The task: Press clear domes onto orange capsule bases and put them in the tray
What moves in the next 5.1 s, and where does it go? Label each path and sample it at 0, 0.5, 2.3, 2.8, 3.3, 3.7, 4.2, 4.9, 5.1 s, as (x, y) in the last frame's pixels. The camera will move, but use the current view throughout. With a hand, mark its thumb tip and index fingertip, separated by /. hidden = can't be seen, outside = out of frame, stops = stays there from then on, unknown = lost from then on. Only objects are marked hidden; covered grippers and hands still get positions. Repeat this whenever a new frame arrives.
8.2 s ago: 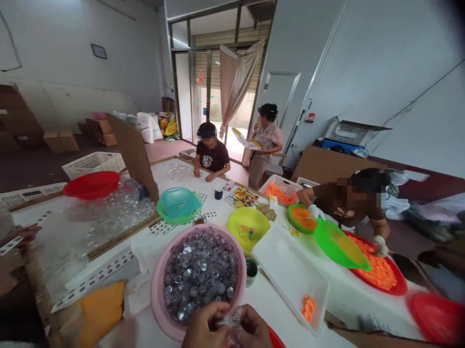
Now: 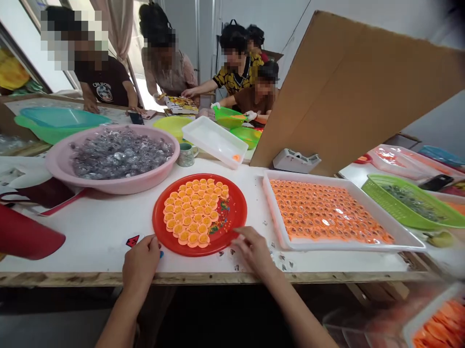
orange capsule base: hidden hidden (221, 227) (220, 223) (219, 221) (217, 213) (229, 215) (233, 207) (232, 206)
clear plastic dome: hidden hidden (247, 236) (237, 222) (228, 208) (228, 204) (231, 210) (232, 204) (232, 204)
right hand: (238, 239)/(236, 234) (231, 254)/(229, 256) (246, 234)/(245, 236) unknown

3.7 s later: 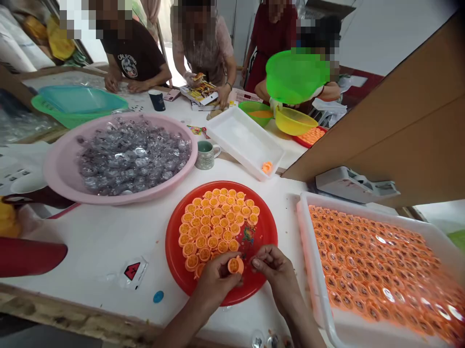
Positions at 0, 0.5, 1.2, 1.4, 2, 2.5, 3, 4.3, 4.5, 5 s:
orange capsule base: (235, 265) (249, 272) (259, 276) (258, 278) (261, 272) (345, 310) (343, 318) stops
orange capsule base: (205, 254) (205, 254) (205, 254) (205, 254) (205, 254) (219, 249) (231, 243) (244, 270) (244, 270) (246, 274)
clear plastic dome: (252, 262) (254, 271) (259, 273) (258, 275) (262, 269) (345, 307) (343, 316) stops
clear plastic dome: hidden hidden hidden hidden hidden hidden (305, 323) (281, 297) (281, 294) (268, 293)
left hand: (240, 273)/(241, 254) (252, 282)/(255, 260) (260, 285)/(264, 267) (259, 285)/(264, 268) (256, 277)/(251, 262) (252, 256)/(249, 254) (235, 249)/(238, 250) (255, 277)/(255, 261) (254, 278)/(254, 259) (258, 283)/(258, 265)
right hand: (252, 259)/(257, 260) (255, 272)/(257, 270) (264, 282)/(266, 286) (265, 283)/(267, 289) (271, 285)/(267, 272) (357, 316)/(353, 314) (314, 317)/(307, 314) (281, 311)/(275, 279) (283, 297)/(274, 280) (275, 292)/(278, 293)

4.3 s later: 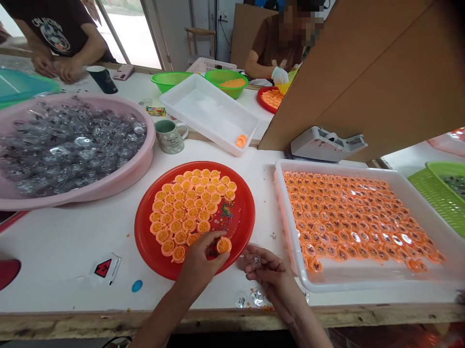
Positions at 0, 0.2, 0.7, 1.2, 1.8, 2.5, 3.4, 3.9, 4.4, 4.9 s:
orange capsule base: (224, 246) (224, 245) (226, 248) (226, 249) (226, 248) (227, 249) (232, 250) (235, 254) (233, 258) (236, 255)
clear plastic dome: (256, 262) (255, 259) (242, 261) (245, 256) (242, 255) (237, 247) (232, 248) (233, 251) (231, 254) (235, 251)
left hand: (227, 250)/(229, 235) (227, 251)/(229, 233) (231, 255)/(233, 238) (230, 257)/(232, 239) (230, 255)/(232, 238) (233, 256)/(232, 237) (232, 257)/(239, 239) (231, 257)/(241, 243) (230, 258)/(239, 248) (225, 255)/(236, 245)
right hand: (255, 274)/(250, 248) (256, 262)/(250, 248) (248, 259)/(253, 259) (247, 261)/(249, 250) (247, 252)/(247, 251) (241, 252)/(239, 245) (241, 253)/(236, 257) (241, 257)/(241, 260) (241, 258)/(236, 251) (238, 258)/(236, 247)

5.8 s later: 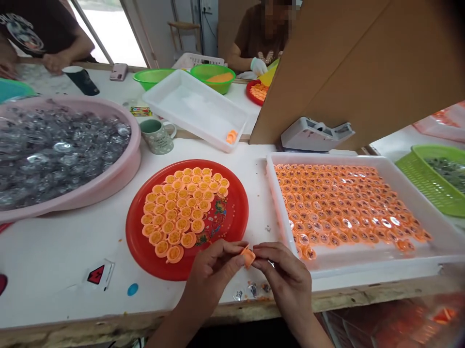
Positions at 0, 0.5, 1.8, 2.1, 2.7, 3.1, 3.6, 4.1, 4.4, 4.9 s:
orange capsule base: (248, 256) (236, 260) (245, 248) (268, 247) (319, 251) stops
orange capsule base: (198, 226) (198, 226) (198, 226) (198, 226) (198, 226) (198, 226) (214, 236) (226, 245) (224, 244) (226, 251)
clear plastic dome: (249, 253) (237, 257) (245, 245) (268, 244) (319, 250) stops
clear plastic dome: hidden hidden hidden hidden hidden (252, 289) (253, 288) (247, 265) (236, 258) (230, 255)
right hand: (255, 260)/(253, 256) (244, 268)/(241, 252) (244, 259)/(248, 249) (276, 257)/(278, 249) (328, 249)/(326, 253) (270, 281)/(263, 288) (258, 287)/(253, 292) (250, 258)/(250, 260) (246, 259)/(241, 255) (233, 258)/(230, 256)

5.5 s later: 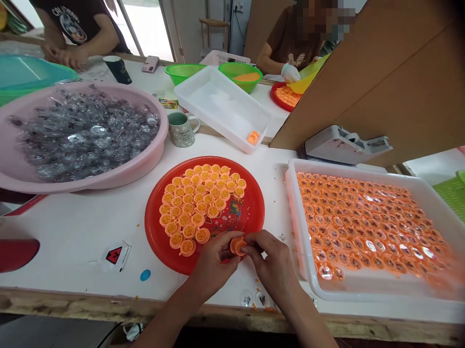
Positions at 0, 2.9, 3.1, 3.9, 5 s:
orange capsule base: (238, 246) (354, 271) stops
orange capsule base: (203, 235) (204, 235) (217, 240) (232, 245) (235, 251)
clear plastic dome: (240, 246) (354, 270) stops
clear plastic dome: hidden hidden (285, 278) (268, 271) (253, 283)
left hand: (244, 254)/(248, 238) (203, 237)/(203, 230) (213, 240)/(218, 236) (237, 251)/(233, 237) (242, 259)/(240, 239)
right hand: (248, 244)/(243, 246) (359, 270)/(360, 271) (302, 289)/(286, 279) (280, 267)/(269, 261) (255, 276)/(256, 273)

